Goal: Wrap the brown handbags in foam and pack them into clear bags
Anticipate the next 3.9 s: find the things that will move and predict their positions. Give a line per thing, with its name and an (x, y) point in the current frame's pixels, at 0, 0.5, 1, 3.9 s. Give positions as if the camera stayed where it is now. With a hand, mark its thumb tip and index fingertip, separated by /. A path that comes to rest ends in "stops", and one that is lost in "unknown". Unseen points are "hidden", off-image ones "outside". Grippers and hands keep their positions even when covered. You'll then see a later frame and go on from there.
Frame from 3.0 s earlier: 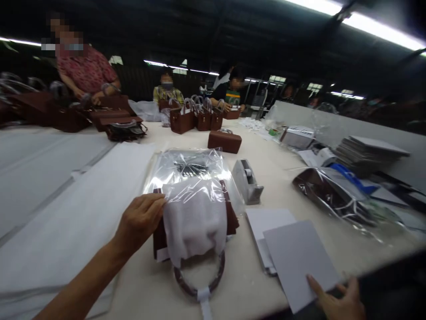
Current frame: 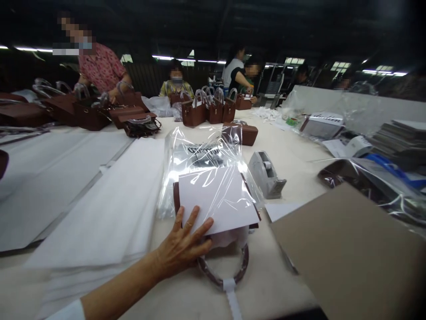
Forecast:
brown handbag wrapped in white foam: (216, 222) (218, 179) (220, 181) (211, 271)
clear plastic bag with dudlin logo: (208, 169) (210, 170) (207, 166) (251, 283)
white cardboard sheet: (216, 201) (213, 160) (214, 165) hidden
white cardboard sheet with brown back: hidden (268, 285) (241, 219) (307, 275)
left hand: (205, 252)/(209, 244) (198, 183)/(200, 171) (202, 189)/(202, 175) (211, 186)/(203, 190)

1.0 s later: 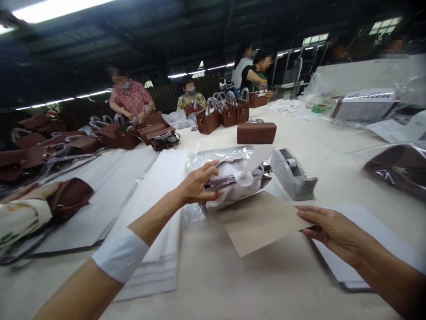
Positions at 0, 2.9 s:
brown handbag wrapped in white foam: (236, 184) (230, 284)
clear plastic bag with dudlin logo: (223, 171) (280, 291)
white cardboard sheet with brown back: (263, 222) (323, 273)
left hand: (220, 193)/(218, 180) (222, 191)/(217, 195)
right hand: (295, 215)/(293, 207) (277, 192)/(306, 193)

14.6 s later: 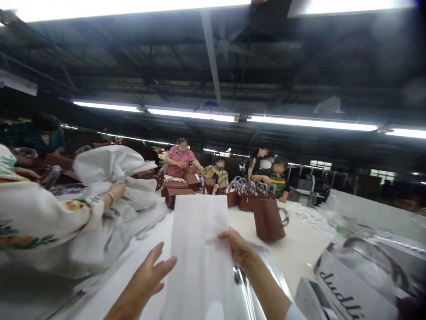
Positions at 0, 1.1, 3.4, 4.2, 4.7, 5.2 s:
white foam sheet: (200, 258) (224, 313) outside outside (207, 295) (222, 278)
right hand: (220, 237)/(215, 229) outside outside outside outside outside

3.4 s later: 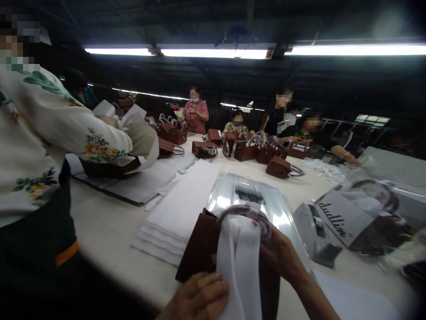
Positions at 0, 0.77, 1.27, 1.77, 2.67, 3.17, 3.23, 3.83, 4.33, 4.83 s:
white foam sheet: (238, 262) (230, 234) (233, 199) (243, 194) (236, 192) (241, 189) (241, 188) stops
brown leather handbag: (226, 267) (233, 243) (231, 225) (235, 242) (242, 248) (238, 247) (238, 245) (240, 248) (233, 246) (232, 245)
right hand: (255, 241)/(255, 224) (254, 237)/(255, 224) (252, 217)/(252, 209) (252, 216)/(250, 211) (249, 222)/(246, 220) (273, 304)/(266, 261) (269, 304)/(263, 269) (265, 292)/(261, 267) (256, 240)/(251, 232) (228, 210)/(229, 213)

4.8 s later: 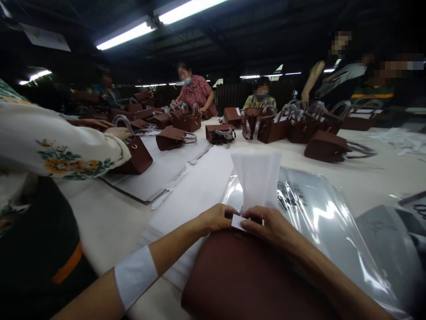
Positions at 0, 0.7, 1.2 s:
right hand: (243, 222)/(245, 224) (252, 217)/(252, 222) (249, 216)/(251, 225)

